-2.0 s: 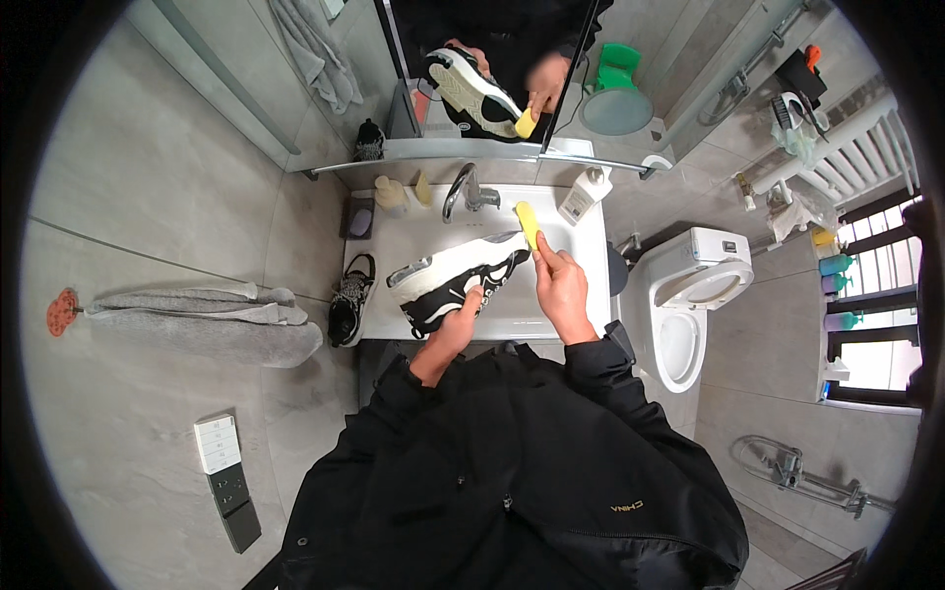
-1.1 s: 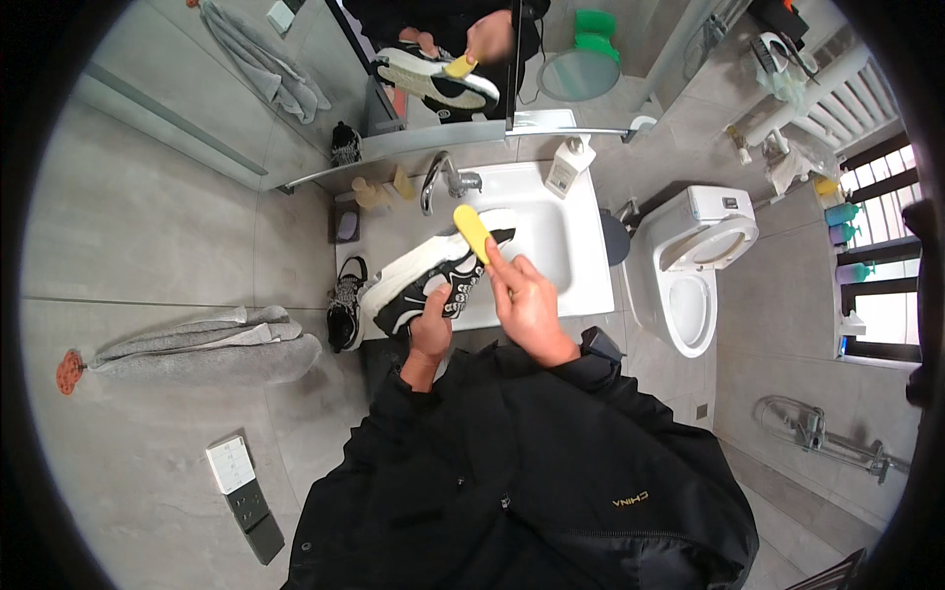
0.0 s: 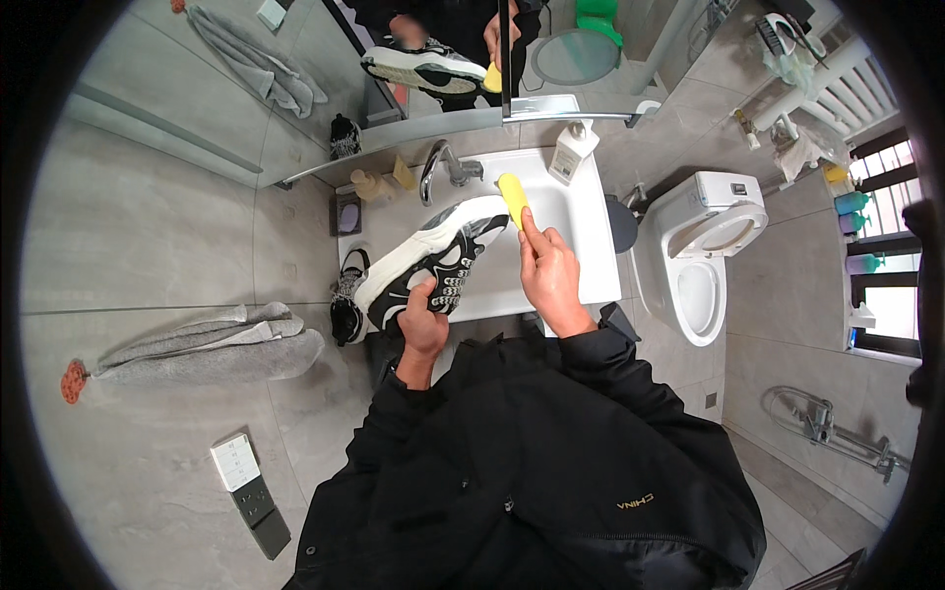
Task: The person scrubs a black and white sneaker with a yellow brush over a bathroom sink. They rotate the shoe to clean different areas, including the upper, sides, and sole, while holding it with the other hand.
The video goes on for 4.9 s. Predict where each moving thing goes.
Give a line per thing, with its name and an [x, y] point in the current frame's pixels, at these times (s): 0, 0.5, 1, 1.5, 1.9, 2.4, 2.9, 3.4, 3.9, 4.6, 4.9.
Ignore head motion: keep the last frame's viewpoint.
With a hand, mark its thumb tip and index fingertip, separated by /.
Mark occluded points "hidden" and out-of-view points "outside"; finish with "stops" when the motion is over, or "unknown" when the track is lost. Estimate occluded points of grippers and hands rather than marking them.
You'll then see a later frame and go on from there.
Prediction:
black and white sneaker: [428, 263] [455, 291] [452, 310] [453, 318] [453, 316] [455, 317] [454, 315] [449, 312] stops
yellow scrub brush: [515, 202] [527, 247] [493, 283] [476, 265] [463, 268] [495, 272] [488, 275] [489, 287] [489, 276] stops
left hand: [424, 279]/[432, 269] [424, 286]/[440, 284] [449, 314]/[444, 317] [448, 322]/[446, 328] [447, 316]/[448, 326] [450, 315]/[449, 322] [449, 312]/[446, 325] stops
right hand: [526, 238]/[526, 211] [538, 267]/[537, 252] [502, 296]/[499, 285] [497, 284]/[487, 269] [490, 272]/[479, 268] [500, 271]/[492, 271] [500, 293]/[499, 281] [486, 304]/[492, 291] [481, 303]/[486, 290] [483, 305]/[490, 295] [487, 296]/[492, 286]

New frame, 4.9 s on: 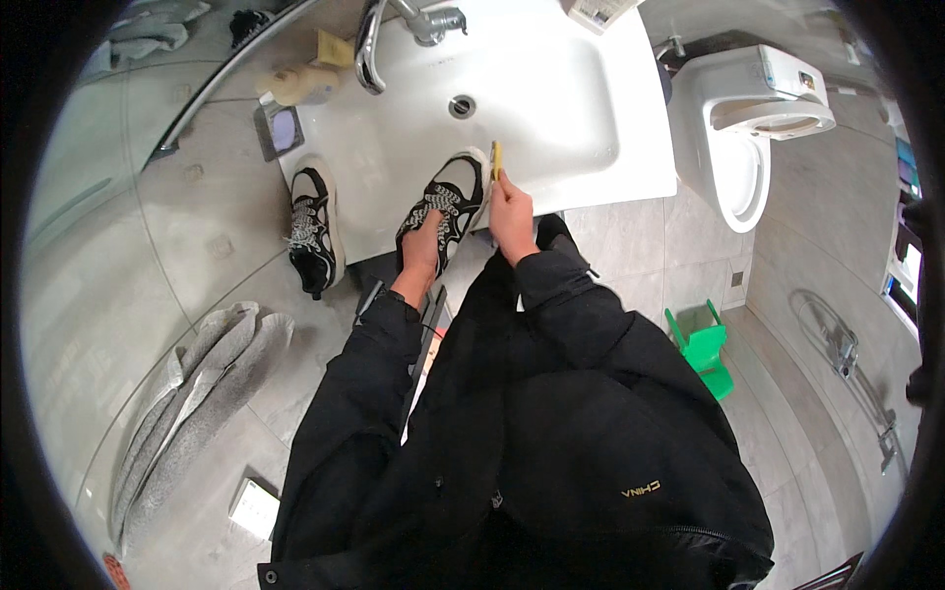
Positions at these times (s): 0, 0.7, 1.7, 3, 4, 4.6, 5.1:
black and white sneaker: [444, 208] [447, 175] [435, 151] [432, 219] [422, 209] [408, 210] [381, 257]
yellow scrub brush: [498, 162] [545, 170] [564, 95] [504, 221] [511, 134] [469, 274] [455, 274]
left hand: [438, 212]/[444, 219] [426, 196]/[422, 195] [401, 160]/[413, 176] [405, 219]/[426, 221] [394, 207]/[415, 209] [372, 217]/[394, 209] [349, 268]/[378, 263]
right hand: [495, 192]/[499, 174] [581, 201]/[571, 156] [612, 171]/[587, 132] [570, 228]/[530, 212] [572, 182]/[547, 135] [539, 254]/[492, 263] [518, 241]/[466, 259]

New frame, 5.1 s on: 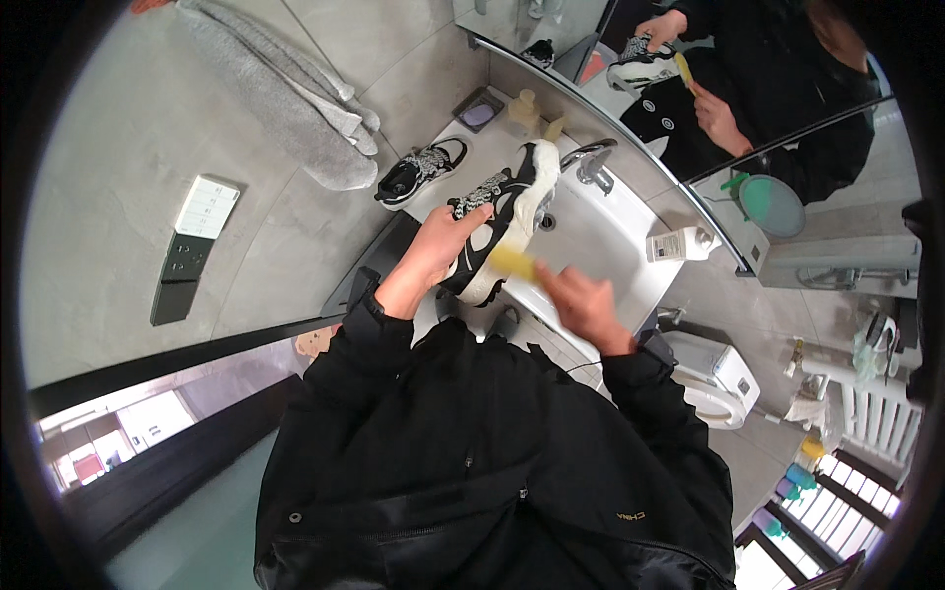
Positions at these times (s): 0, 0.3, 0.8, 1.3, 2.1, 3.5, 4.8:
black and white sneaker: [501, 220] [485, 220] [458, 188] [464, 220] [501, 241] [517, 245] [513, 251]
yellow scrub brush: [517, 264] [536, 224] [507, 255] [513, 273] [547, 258] [567, 285] [561, 288]
left hand: [489, 204]/[489, 221] [469, 205]/[476, 211] [442, 194]/[457, 208] [446, 222]/[465, 230] [489, 246]/[498, 245] [505, 240]/[511, 240] [496, 246]/[502, 246]
right hand: [552, 283]/[538, 260] [561, 260]/[558, 228] [518, 286]/[524, 252] [522, 306]/[529, 275] [564, 309]/[567, 278] [577, 307]/[577, 282] [573, 313]/[574, 287]

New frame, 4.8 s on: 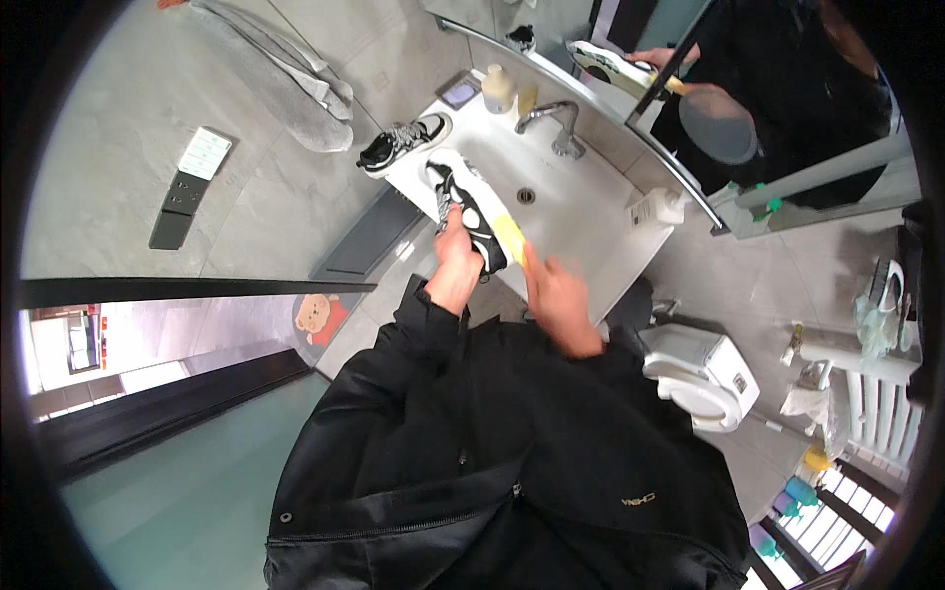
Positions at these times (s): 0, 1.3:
black and white sneaker: [472, 208] [506, 234]
yellow scrub brush: [511, 239] [548, 220]
left hand: [453, 201]/[464, 205] [511, 226]/[519, 222]
right hand: [524, 265]/[525, 238] [555, 259]/[560, 231]

